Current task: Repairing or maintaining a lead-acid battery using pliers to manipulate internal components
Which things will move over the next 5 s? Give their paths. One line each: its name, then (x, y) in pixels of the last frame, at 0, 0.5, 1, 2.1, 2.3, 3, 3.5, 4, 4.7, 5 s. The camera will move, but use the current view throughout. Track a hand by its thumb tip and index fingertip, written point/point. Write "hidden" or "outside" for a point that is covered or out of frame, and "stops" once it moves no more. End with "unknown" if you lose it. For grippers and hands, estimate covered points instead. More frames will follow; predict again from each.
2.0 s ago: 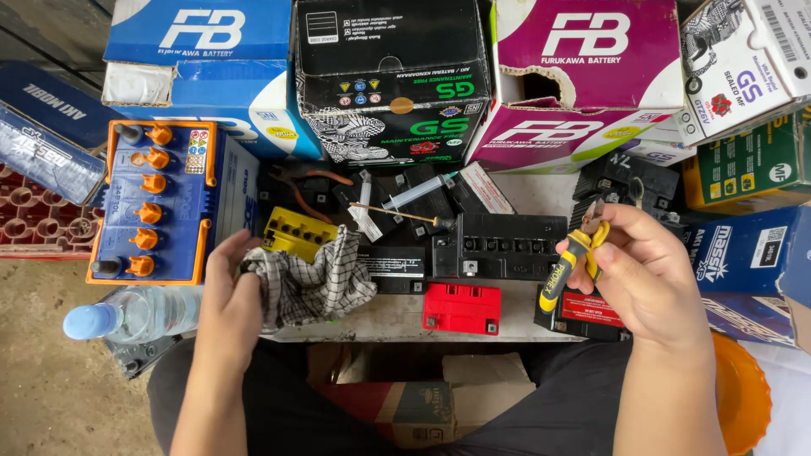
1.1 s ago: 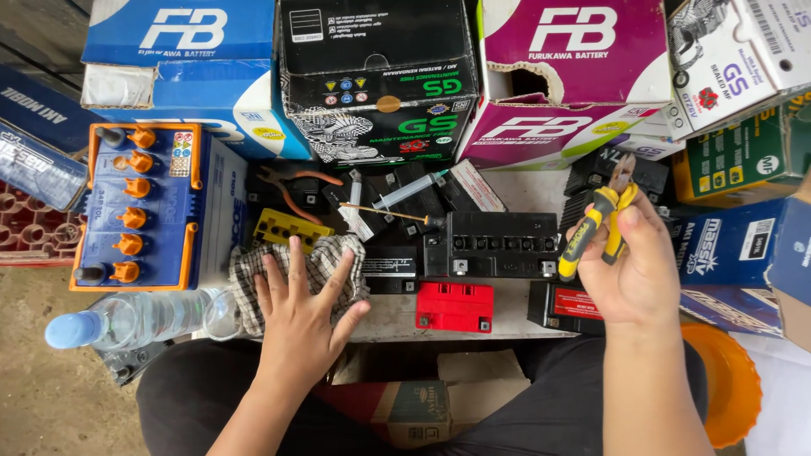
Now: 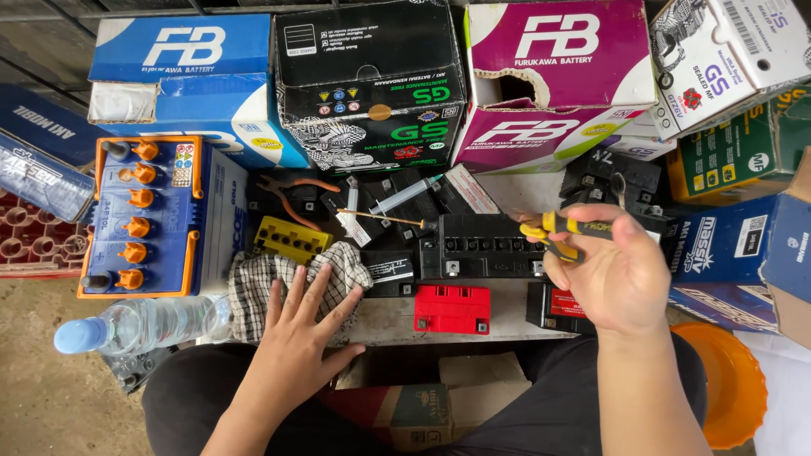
yellow and gray handled pliers: (560, 232) (545, 233) (542, 235) (542, 238) (542, 237) (537, 239) (529, 241) (504, 229) (494, 232) (494, 231)
left hand: (363, 348)/(360, 287) (391, 287)/(397, 259) (372, 283)/(403, 262) (389, 304)/(410, 270) (383, 304)/(410, 268) (388, 305)/(382, 272) (448, 299)/(427, 214) (463, 284)/(454, 206) stops
right hand: (620, 221)/(577, 217) (603, 237)/(565, 226) (599, 241)/(559, 228) (595, 247)/(555, 235) (598, 246)/(558, 234) (590, 254)/(552, 236) (567, 215)/(541, 223) (521, 176)/(497, 185) (517, 188)/(505, 166) (519, 194)/(509, 172)

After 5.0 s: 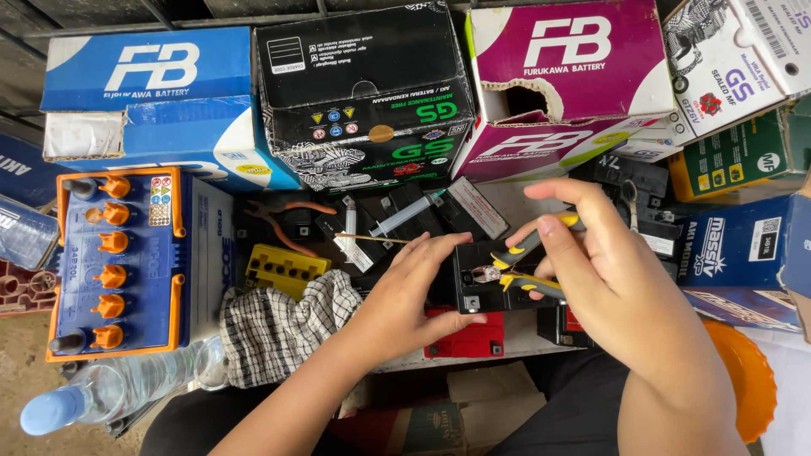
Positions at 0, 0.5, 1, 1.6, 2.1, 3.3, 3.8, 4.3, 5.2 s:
yellow and gray handled pliers: (517, 267) (514, 268) (510, 273) (505, 277) (501, 278) (517, 273) (519, 274) (519, 272) (521, 267)
left hand: (480, 322)/(467, 240) (481, 321)/(468, 238) (480, 322)/(467, 240) (478, 324)/(466, 241) (478, 324)/(466, 240) (480, 329)/(445, 261) (477, 322)/(462, 279) (475, 324)/(459, 278) (461, 313)/(454, 272)
right hand: (544, 227)/(527, 199) (527, 248)/(540, 226) (512, 322)/(515, 208) (502, 339)/(495, 223) (503, 343)/(502, 235) (527, 322)/(550, 236) (529, 320)/(554, 240) (529, 315)/(552, 239) (537, 293)/(556, 231)

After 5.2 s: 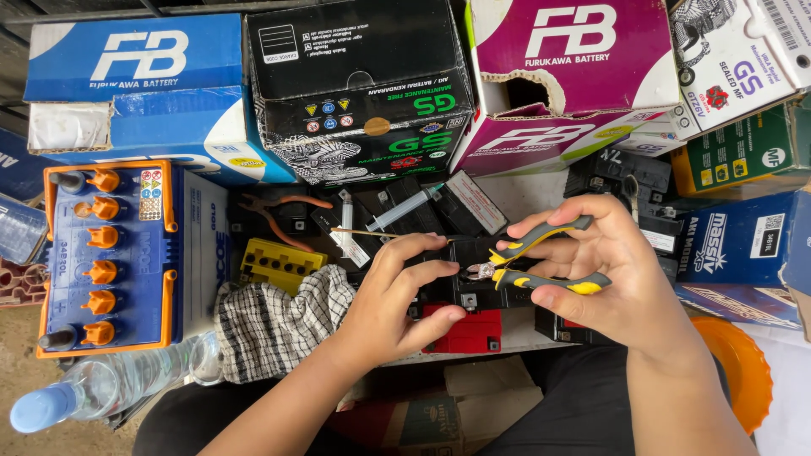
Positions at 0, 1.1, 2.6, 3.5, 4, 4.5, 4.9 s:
yellow and gray handled pliers: (521, 263) (516, 266) (522, 264) (537, 261) (540, 260) (533, 271) (534, 271)
left hand: (459, 310)/(452, 267) (418, 267)/(416, 257) (394, 276)/(401, 272) (467, 321)/(460, 250) stops
right hand: (536, 290)/(558, 227) (537, 297)/(558, 230) (541, 292)/(558, 226) (564, 286)/(566, 187) (564, 287)/(575, 175) (550, 317)/(579, 198) (548, 317)/(568, 233)

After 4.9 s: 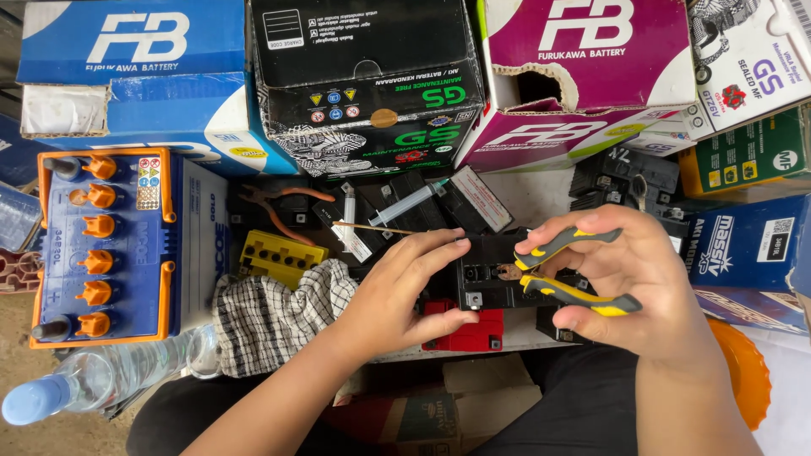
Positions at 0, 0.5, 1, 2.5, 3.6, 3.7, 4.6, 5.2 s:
left hand: (474, 319)/(465, 246) (474, 319)/(466, 245) (474, 318)/(465, 245) (474, 319)/(467, 245) (473, 320)/(466, 246) (473, 320)/(466, 246) (477, 307)/(491, 274) (486, 315)/(497, 282)
right hand: (559, 319)/(584, 232) (572, 290)/(589, 214) (569, 304)/(582, 204) (561, 288)/(582, 209) (572, 287)/(590, 209) (572, 298)/(593, 217) (565, 292)/(582, 207) (592, 282)/(597, 197)

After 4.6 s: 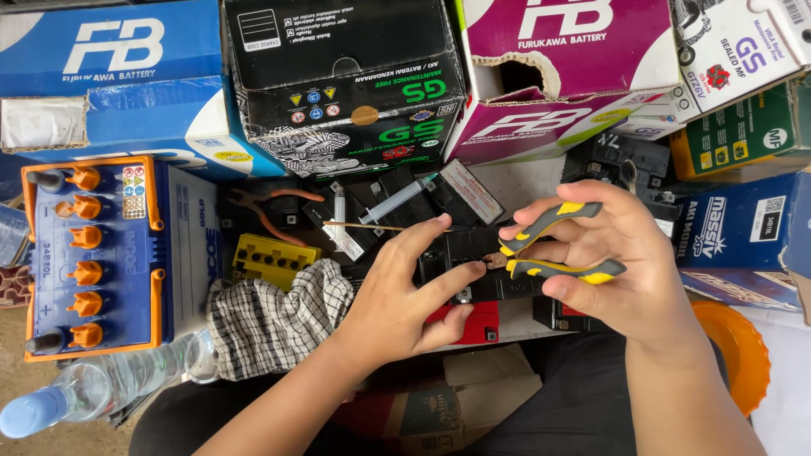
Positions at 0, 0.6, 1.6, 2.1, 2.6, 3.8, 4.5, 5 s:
yellow and gray handled pliers: (533, 253) (538, 251) (523, 253) (521, 254) (521, 254) (555, 246) (544, 255) (544, 244)
left hand: (466, 301)/(477, 267) (472, 309)/(482, 275) (395, 261)/(407, 251) (382, 279)/(385, 277) (370, 282)/(378, 280) (451, 326)/(445, 239) (456, 311)/(449, 240) (457, 311)/(450, 240)
right hand: (548, 282)/(562, 196) (574, 271)/(577, 186) (564, 273)/(573, 187) (560, 275)/(570, 191) (558, 275)/(571, 190) (587, 274)/(605, 176) (564, 297)/(579, 193) (576, 274)/(588, 187)

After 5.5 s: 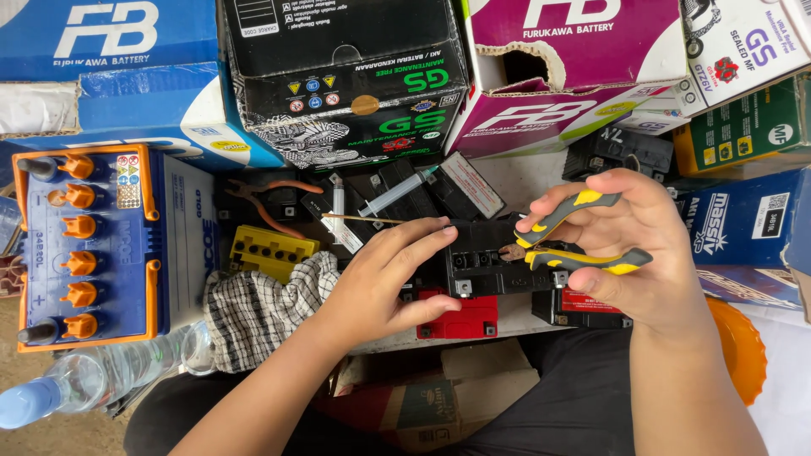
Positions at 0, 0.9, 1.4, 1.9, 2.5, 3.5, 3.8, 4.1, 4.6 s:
yellow and gray handled pliers: (549, 243) (543, 257) (544, 254) (544, 248) (547, 246) (547, 243) (545, 243) (566, 238) (574, 302)
right hand: (577, 280)/(594, 187) (565, 307)/(588, 237) (570, 304)/(594, 221) (572, 290)/(595, 211) (578, 282)/(600, 206) (578, 276)/(600, 204) (580, 271)/(602, 202) (613, 249)/(618, 181) (514, 272)/(509, 265)

